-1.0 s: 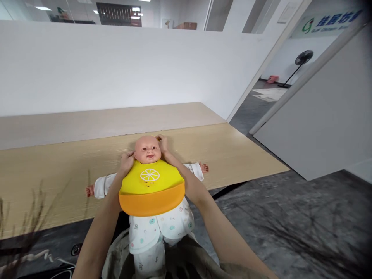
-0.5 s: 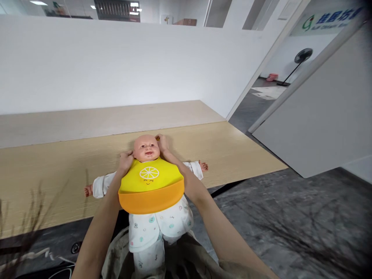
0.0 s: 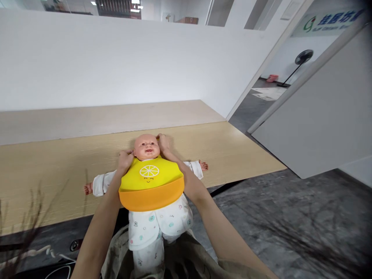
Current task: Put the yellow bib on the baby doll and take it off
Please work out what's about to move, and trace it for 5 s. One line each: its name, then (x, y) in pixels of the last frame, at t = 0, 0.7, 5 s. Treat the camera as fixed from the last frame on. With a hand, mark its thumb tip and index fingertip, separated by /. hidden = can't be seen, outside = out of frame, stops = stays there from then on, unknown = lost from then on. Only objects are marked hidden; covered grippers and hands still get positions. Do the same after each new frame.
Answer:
yellow bib with orange pocket: (151, 182) (150, 181) (216, 129)
left hand: (135, 153)/(137, 157) (134, 153)/(136, 157) (91, 176)/(91, 175)

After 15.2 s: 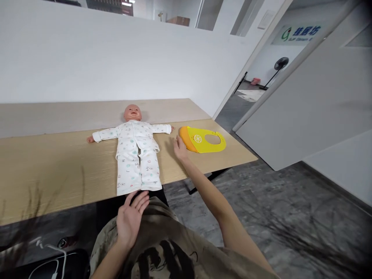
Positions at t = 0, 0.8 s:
left hand: (130, 200)/(138, 192) (142, 206)/(150, 194)
right hand: (174, 138)/(176, 136) (176, 157)/(175, 153)

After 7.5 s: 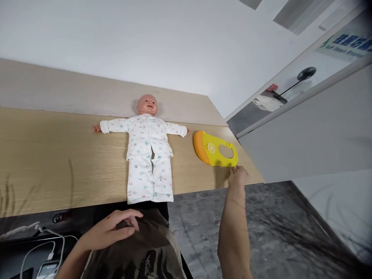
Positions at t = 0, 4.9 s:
yellow bib with orange pocket: (214, 150) (141, 139)
left hand: (131, 226)/(140, 215) (135, 111)/(136, 113)

